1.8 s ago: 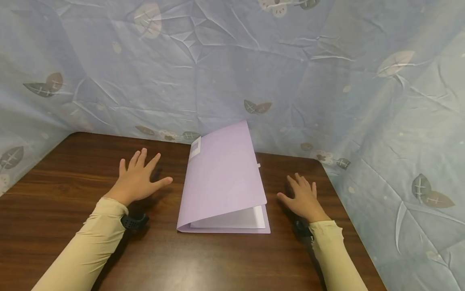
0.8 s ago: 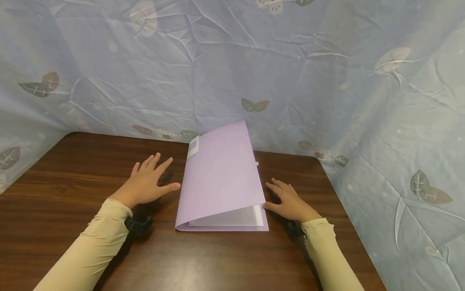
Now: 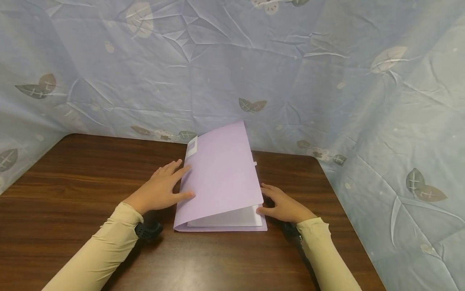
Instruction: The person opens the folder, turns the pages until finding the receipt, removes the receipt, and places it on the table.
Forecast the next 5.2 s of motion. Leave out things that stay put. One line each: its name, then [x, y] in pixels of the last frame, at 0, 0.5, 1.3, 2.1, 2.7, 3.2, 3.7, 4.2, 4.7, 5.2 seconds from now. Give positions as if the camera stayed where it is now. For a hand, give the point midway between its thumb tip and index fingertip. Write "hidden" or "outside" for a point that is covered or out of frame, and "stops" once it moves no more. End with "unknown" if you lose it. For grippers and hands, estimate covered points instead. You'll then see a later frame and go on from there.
purple folder: [219, 179] [220, 178] [222, 179] [222, 181] [221, 180] [220, 179] [216, 179] [212, 180] [205, 181] [200, 181]
left hand: [192, 179] [219, 187] [249, 200] [251, 201] [253, 192] [248, 186] [235, 178] [211, 169] [180, 164] [172, 164]

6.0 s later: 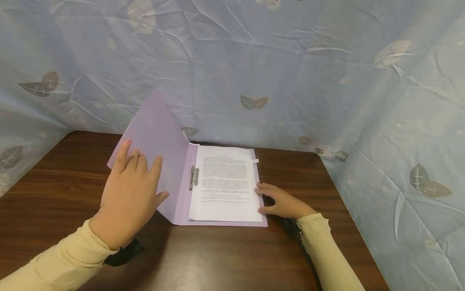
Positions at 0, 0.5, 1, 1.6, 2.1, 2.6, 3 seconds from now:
left hand: [163, 177] [152, 180] [157, 183] [163, 188] [163, 191] unknown

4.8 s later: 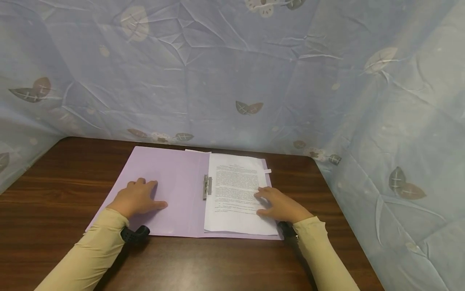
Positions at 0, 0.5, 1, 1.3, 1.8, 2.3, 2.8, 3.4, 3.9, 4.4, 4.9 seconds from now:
purple folder: [198, 192] [203, 194] [210, 196] stops
white printed pages: [238, 192] [244, 195] [251, 197] stops
left hand: [161, 194] [165, 197] [170, 200] stops
right hand: [256, 203] [261, 204] [266, 204] [267, 205] [266, 201] unknown

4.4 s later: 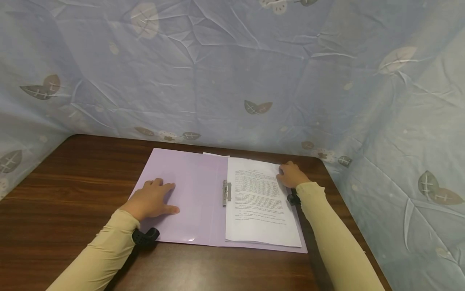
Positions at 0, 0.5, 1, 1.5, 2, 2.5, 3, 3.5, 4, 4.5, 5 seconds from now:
right hand: [278, 172] [278, 172] [277, 172] [276, 172] [279, 172] [275, 170] [276, 169] [278, 171] [284, 178] [282, 183] [285, 188]

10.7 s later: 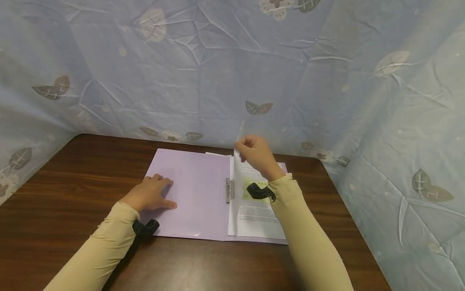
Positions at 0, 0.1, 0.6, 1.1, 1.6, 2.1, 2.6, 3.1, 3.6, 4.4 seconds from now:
white printed pages: [237, 176] [232, 178] [216, 182] [210, 185] [203, 192] stops
right hand: [236, 149] [228, 149] [200, 159] [188, 169] [193, 187] [192, 193] [192, 194] [225, 182] [277, 183] [281, 188]

